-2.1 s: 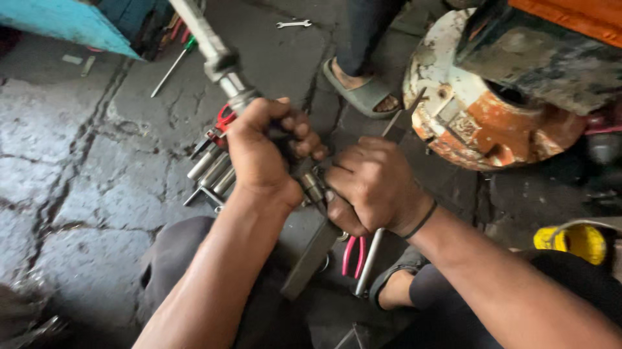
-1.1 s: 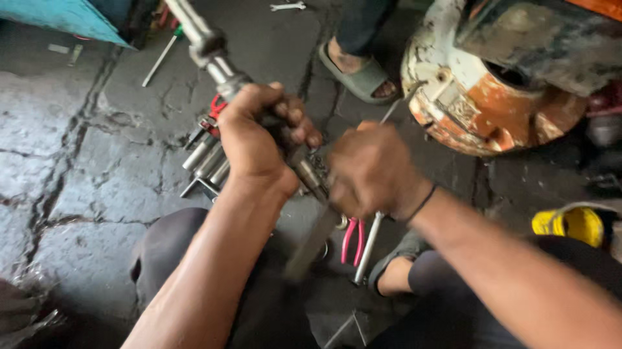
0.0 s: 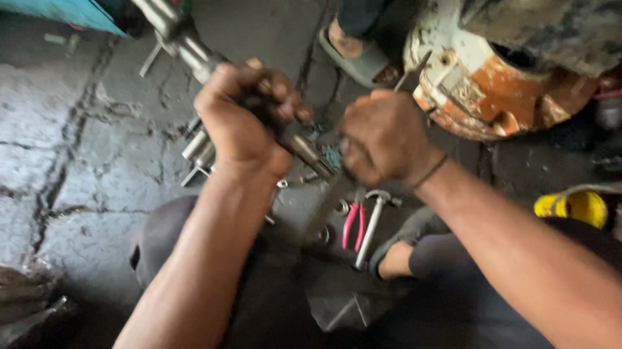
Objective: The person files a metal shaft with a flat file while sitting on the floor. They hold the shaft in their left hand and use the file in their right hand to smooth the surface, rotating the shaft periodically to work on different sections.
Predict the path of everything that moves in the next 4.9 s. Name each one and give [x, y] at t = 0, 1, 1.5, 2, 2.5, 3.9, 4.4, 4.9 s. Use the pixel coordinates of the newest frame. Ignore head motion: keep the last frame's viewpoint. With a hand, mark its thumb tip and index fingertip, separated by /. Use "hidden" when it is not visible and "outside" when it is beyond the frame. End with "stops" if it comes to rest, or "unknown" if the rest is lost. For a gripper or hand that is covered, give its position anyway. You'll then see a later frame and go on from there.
steel crankshaft: [220, 80] [225, 96] [228, 86] [236, 84] [211, 81] [357, 207] [346, 212] [353, 206]
flat metal file: [358, 160] [350, 179] [346, 187] [342, 195] [359, 189] [478, 231] [460, 224] [481, 257]
left hand: [244, 75]/[257, 98] [209, 67]/[225, 96] [217, 60]/[246, 95] [239, 63]/[260, 97] [180, 47]/[226, 93] [429, 254]/[402, 250] [408, 233]/[386, 202] [403, 221]/[373, 193]
right hand: [339, 168]/[356, 158] [318, 176]/[324, 199] [316, 203]/[318, 199] [312, 184]/[308, 187] [339, 183]/[327, 183] [460, 197]/[451, 200] [447, 193]/[434, 198] [486, 216]/[475, 204]

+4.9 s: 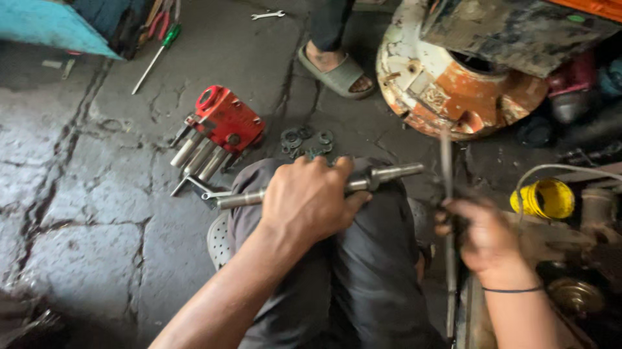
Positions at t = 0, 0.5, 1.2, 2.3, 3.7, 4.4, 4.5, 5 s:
steel crankshaft: [321, 186] [328, 178] [307, 180] [316, 168] [307, 179] [298, 181] stops
flat metal file: [450, 235] [451, 201] [430, 211] [422, 183] [413, 156] [408, 186] [396, 150] [401, 164]
left hand: [367, 197]/[340, 173] [372, 189]/[340, 172] [383, 187]/[342, 169] [383, 171]/[351, 153] [376, 175]/[335, 165] [371, 177]/[340, 163] stops
right hand: [454, 195]/[444, 185] [440, 212]/[449, 198] [425, 209]/[416, 217] [417, 194]/[432, 147] [403, 183]/[412, 133] [394, 203]/[405, 154] [388, 182]/[399, 133] [392, 194]/[402, 146]

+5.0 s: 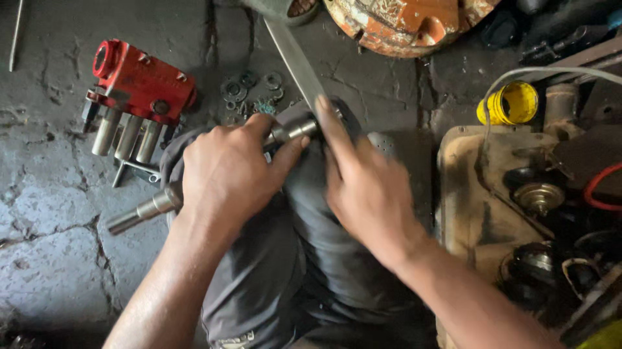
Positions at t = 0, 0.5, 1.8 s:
flat metal file: [332, 124] [353, 162] [355, 120]
left hand: [303, 142]/[267, 133] [298, 139]/[259, 134] [286, 154]/[249, 132]
right hand: [331, 161]/[327, 103] [346, 180]/[346, 124] [328, 121]/[335, 126]

